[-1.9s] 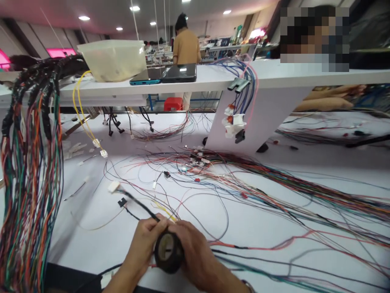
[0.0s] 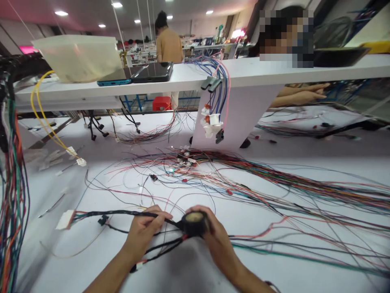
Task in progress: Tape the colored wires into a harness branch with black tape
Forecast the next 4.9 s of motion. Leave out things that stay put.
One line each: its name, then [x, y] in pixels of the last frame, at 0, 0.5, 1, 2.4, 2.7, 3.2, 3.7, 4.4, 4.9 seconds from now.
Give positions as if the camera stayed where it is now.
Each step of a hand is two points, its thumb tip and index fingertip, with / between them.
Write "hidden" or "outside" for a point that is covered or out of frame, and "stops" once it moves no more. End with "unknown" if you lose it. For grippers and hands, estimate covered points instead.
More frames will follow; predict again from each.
black tape roll: [194, 223] [169, 234] [195, 234] [188, 222] [189, 235] [192, 258] [195, 287] stops
branched wire harness with black tape: [186, 233] [182, 234] [183, 235] [182, 231] [185, 240] [183, 250] [181, 255] [181, 248] [179, 243]
left hand: [166, 214]/[173, 224] [199, 204]/[197, 216] [173, 224]/[178, 230] [175, 217]/[179, 228] [176, 240]/[183, 244] [110, 274]/[128, 275] [123, 277]/outside [148, 251]/[145, 272] [141, 240]/[145, 255]
right hand: [194, 223]/[188, 211] [187, 241]/[181, 230] [199, 230]/[189, 215] [184, 228]/[179, 227] [194, 210]/[193, 218] [179, 275]/[174, 279] [163, 248]/[166, 248] [181, 254]/[176, 253] [179, 249]/[177, 252]

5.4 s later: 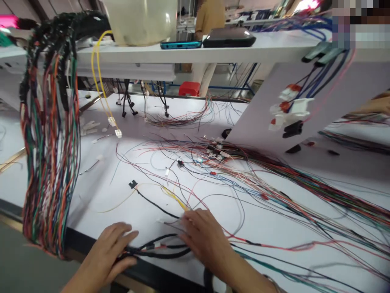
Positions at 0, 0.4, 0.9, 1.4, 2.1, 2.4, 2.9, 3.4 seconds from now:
branched wire harness with black tape: [195, 242] [195, 239] [208, 237] [210, 235] [206, 234] [213, 238] [215, 236] [205, 235]
left hand: [131, 256]/[138, 234] [109, 239]/[129, 229] [144, 235]/[153, 213] [186, 236]/[184, 231] [177, 238]/[181, 232] [179, 239]/[180, 226] [183, 225]/[188, 218] [184, 214]/[186, 217]
right hand: [182, 230]/[182, 227] [184, 217]/[185, 223] [198, 203]/[197, 212] [206, 196]/[202, 201] [192, 213]/[186, 212] [205, 213]/[206, 219] [228, 237]/[222, 234] [198, 214]/[200, 217]

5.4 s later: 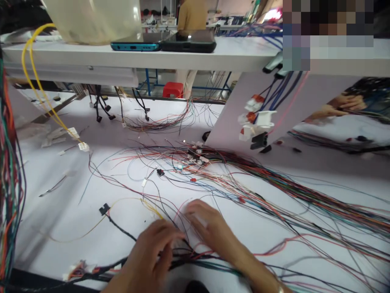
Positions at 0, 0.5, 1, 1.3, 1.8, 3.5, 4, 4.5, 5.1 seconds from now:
branched wire harness with black tape: [195, 256] [193, 254] [197, 229] hidden hidden [194, 234] stops
bunch of blue and pink wires with connectors: [279, 83] [279, 83] [279, 83] [279, 83] [274, 80] [292, 98] [288, 96] [295, 85] [295, 85]
white connector with dark blue wires: hidden hidden hidden hidden hidden hidden hidden [219, 255] [135, 217]
left hand: [169, 248]/[183, 244] [157, 248]/[169, 245] [187, 230]/[189, 232] [213, 154]/[217, 157] [285, 115]/[266, 125] [322, 56]/[341, 43] [300, 78]/[336, 31] unknown
right hand: [190, 212]/[186, 217] [225, 215]/[227, 229] [218, 204]/[216, 209] [306, 163]/[279, 171] [316, 141]/[282, 154] unknown

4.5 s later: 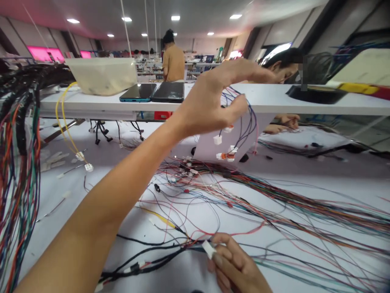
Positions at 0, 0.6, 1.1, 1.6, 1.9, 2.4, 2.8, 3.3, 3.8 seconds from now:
white connector with dark blue wires: [208, 249] [136, 228] [149, 243] [169, 250] [172, 248] [170, 238] [167, 241] [142, 237] [135, 216]
thin black wire: hidden hidden hidden hidden [188, 231] [191, 219] [205, 228] [162, 189] [145, 212]
left hand: [234, 100]/[260, 90] [137, 221]/[138, 225] [152, 228]/[151, 242] [176, 235]/[175, 229] [178, 233]/[175, 224] [175, 223]/[169, 232] [170, 226]/[172, 235] [144, 231]/[149, 238] [135, 206]/[134, 212]
right hand: [210, 246]/[209, 245] [164, 254]/[167, 260] [179, 218]/[185, 229] [185, 229]/[187, 236] [185, 230]/[183, 232] [198, 227]/[209, 237] [206, 226]/[217, 244] [164, 186]/[159, 193] [141, 210]/[140, 216]

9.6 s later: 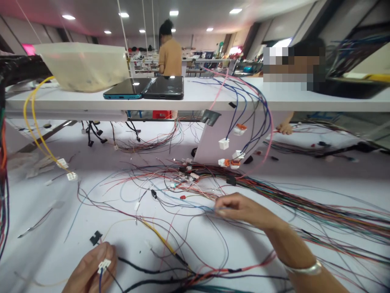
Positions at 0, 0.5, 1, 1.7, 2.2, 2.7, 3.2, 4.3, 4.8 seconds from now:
white connector with dark blue wires: hidden [111, 243] [106, 244] [109, 242] [115, 241] [122, 241] [121, 242] hidden hidden
thin light blue wire: [211, 210] [157, 231] [119, 236] [123, 241] [127, 243] [133, 245] [133, 245] hidden hidden
right hand: [218, 209]/[221, 217] [159, 233]/[159, 243] [119, 230]/[116, 244] [119, 242]/[123, 250] [122, 242]/[124, 249] [126, 246]/[130, 255] [125, 245]/[126, 250] [175, 271]/[170, 274] [186, 187]/[186, 190]

